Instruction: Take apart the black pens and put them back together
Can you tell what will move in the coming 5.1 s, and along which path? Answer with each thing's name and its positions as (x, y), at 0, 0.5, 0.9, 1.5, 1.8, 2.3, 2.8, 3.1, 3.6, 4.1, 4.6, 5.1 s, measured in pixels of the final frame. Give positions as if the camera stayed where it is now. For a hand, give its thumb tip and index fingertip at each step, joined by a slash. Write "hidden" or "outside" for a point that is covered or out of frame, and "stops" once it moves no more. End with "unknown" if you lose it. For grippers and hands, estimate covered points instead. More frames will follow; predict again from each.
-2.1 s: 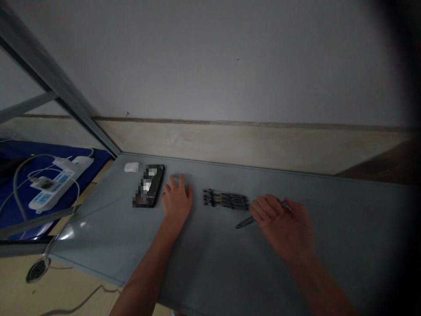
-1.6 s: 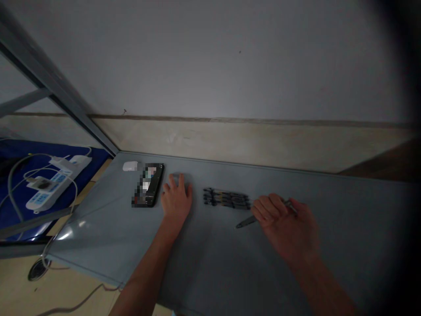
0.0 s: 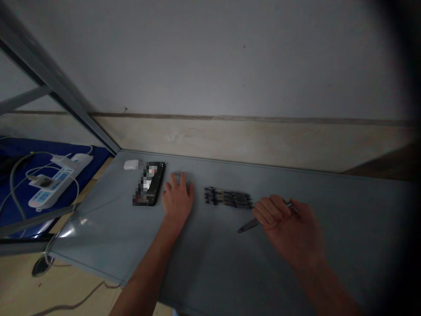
black pen: (265, 217) (266, 217) (266, 218) (266, 218) (266, 218) (267, 218) (265, 218) (265, 219) (271, 219) (277, 219) (278, 223) (272, 219)
left hand: (191, 184)/(183, 173) (191, 184)/(183, 174) (190, 185)/(182, 175) (183, 184)/(175, 174) (191, 186)/(184, 174) (192, 187)/(187, 176) (193, 187)/(188, 176) (192, 186)/(184, 171) (147, 181)/(139, 173) (151, 183)/(140, 173) (165, 172)/(164, 166) (232, 214)/(232, 214)
right hand: (289, 197)/(292, 215) (292, 196)/(291, 215) (289, 197)/(291, 215) (291, 198)/(291, 215) (291, 199)/(293, 216) (290, 198)/(292, 216) (288, 198)/(289, 215) (288, 198)/(289, 215) (297, 197)/(294, 216) (306, 195)/(299, 214) (303, 197)/(301, 215) (301, 195)/(298, 215)

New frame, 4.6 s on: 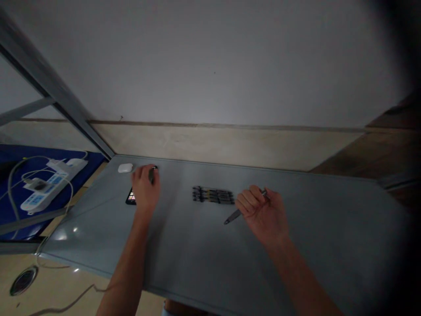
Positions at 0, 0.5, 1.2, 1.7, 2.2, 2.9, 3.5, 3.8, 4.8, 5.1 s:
black pen: (246, 208) (242, 205) (232, 195) (201, 190) (181, 183) (177, 186) stops
left hand: (157, 172)/(156, 166) (213, 205)/(214, 206) (219, 203)/(218, 205) (192, 180)/(198, 184) (186, 179)/(187, 180) (183, 181)/(180, 179) (216, 207)/(214, 201) (220, 212)/(218, 204) (214, 208)/(208, 205) (215, 208)/(209, 206)
right hand: (264, 186)/(266, 202) (262, 185)/(263, 201) (260, 183)/(245, 187) (219, 206)/(222, 218) (214, 208)/(216, 216) (222, 204)/(218, 202) (222, 208)/(222, 209) (223, 207)/(219, 209) (221, 206)/(213, 204) (222, 208)/(212, 203)

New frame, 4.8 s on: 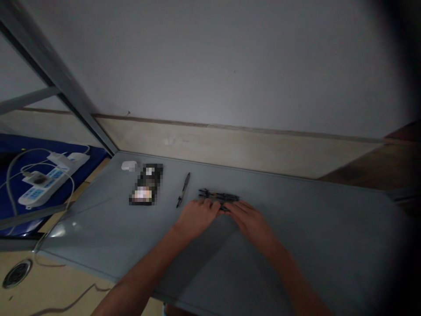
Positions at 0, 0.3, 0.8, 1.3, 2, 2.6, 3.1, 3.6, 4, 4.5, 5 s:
black pen: (221, 207) (221, 207) (224, 207) (224, 208) (224, 210) (218, 211) (221, 213) (219, 205) (214, 204) (210, 200) (210, 202)
black pen grip section: hidden hidden hidden hidden hidden hidden hidden hidden (236, 204) (251, 193) (247, 197)
left hand: (222, 213)/(214, 209) (222, 213)/(216, 210) (222, 211)/(219, 205) (225, 214)/(221, 210) (225, 216)/(222, 210) (228, 218)/(220, 211) (230, 218)/(223, 216) (222, 206)/(218, 211) (223, 206)/(209, 215) (217, 197)/(207, 211) (218, 201)/(207, 209)
right hand: (229, 212)/(220, 209) (231, 213)/(220, 208) (230, 208)/(228, 205) (231, 206)/(227, 200) (229, 206)/(224, 206) (230, 213)/(223, 215) (228, 210)/(230, 218) (233, 208)/(229, 203) (242, 202)/(239, 201) (251, 194)/(251, 191) (248, 196)/(248, 198)

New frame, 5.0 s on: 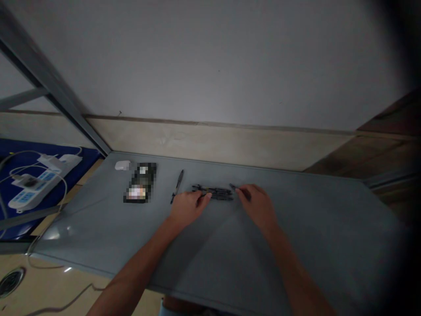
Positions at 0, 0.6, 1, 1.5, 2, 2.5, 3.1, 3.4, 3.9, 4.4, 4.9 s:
black pen: (203, 196) (212, 202) (205, 198) (202, 196) (197, 194) (193, 192) (193, 191) (192, 192) (194, 192) stops
left hand: (209, 195)/(200, 203) (217, 208)/(214, 209) (211, 196)/(207, 205) (209, 194)/(209, 199) (205, 188)/(203, 201) (200, 184)/(197, 200) (200, 184)/(197, 199) (200, 187)/(199, 198) (203, 187)/(199, 200) (204, 187)/(201, 199) (205, 188)/(202, 198)
right hand: (238, 189)/(238, 191) (219, 198)/(225, 212) (231, 188)/(234, 201) (235, 187)/(241, 206) (231, 190)/(232, 203) (226, 193)/(226, 201) (227, 192)/(226, 204) (225, 193)/(225, 201) (228, 191)/(227, 201) (230, 190)/(232, 204) (230, 190)/(231, 204)

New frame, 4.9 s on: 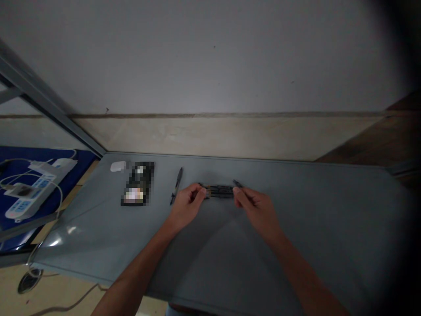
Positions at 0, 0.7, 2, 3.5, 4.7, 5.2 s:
black pen: (195, 193) (193, 193) (197, 195) (200, 198) (209, 207) (207, 202)
left hand: (206, 188)/(203, 199) (201, 185)/(202, 201) (207, 190)/(203, 203) (209, 196)/(207, 203) (220, 211)/(209, 213) (216, 203)/(205, 210)
right hand: (234, 189)/(236, 204) (230, 191)/(229, 192) (233, 188)/(235, 200) (234, 190)/(234, 201) (221, 205)/(224, 221) (248, 185)/(245, 179)

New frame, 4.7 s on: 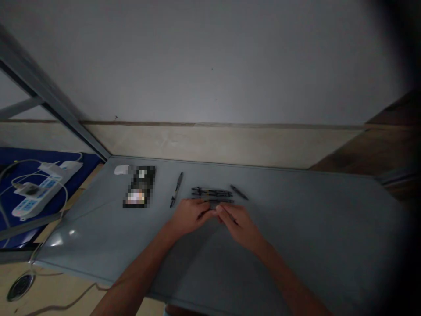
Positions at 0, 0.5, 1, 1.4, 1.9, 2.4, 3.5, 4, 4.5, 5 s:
black pen: (207, 210) (205, 205) (204, 206) (204, 205) (203, 202) (204, 202) (213, 203) (214, 204) stops
black pen grip section: (239, 191) (239, 191) (236, 192) (235, 193) (228, 197) (223, 197) hidden hidden hidden hidden
left hand: (216, 213)/(206, 216) (213, 206)/(203, 213) (214, 206)/(203, 212) (214, 205)/(203, 211) (210, 201)/(201, 209) (211, 202)/(202, 210) (214, 208)/(211, 204) (217, 211)/(213, 207) (219, 216)/(216, 208) (219, 214)/(216, 207)
right hand: (217, 207)/(220, 222) (244, 190)/(241, 184) (241, 194)/(241, 194) (236, 189)/(233, 189) (237, 192)/(230, 194) (233, 193)/(226, 191) (218, 202)/(218, 209) (218, 202)/(220, 211) (219, 202)/(224, 216) (218, 202)/(222, 215)

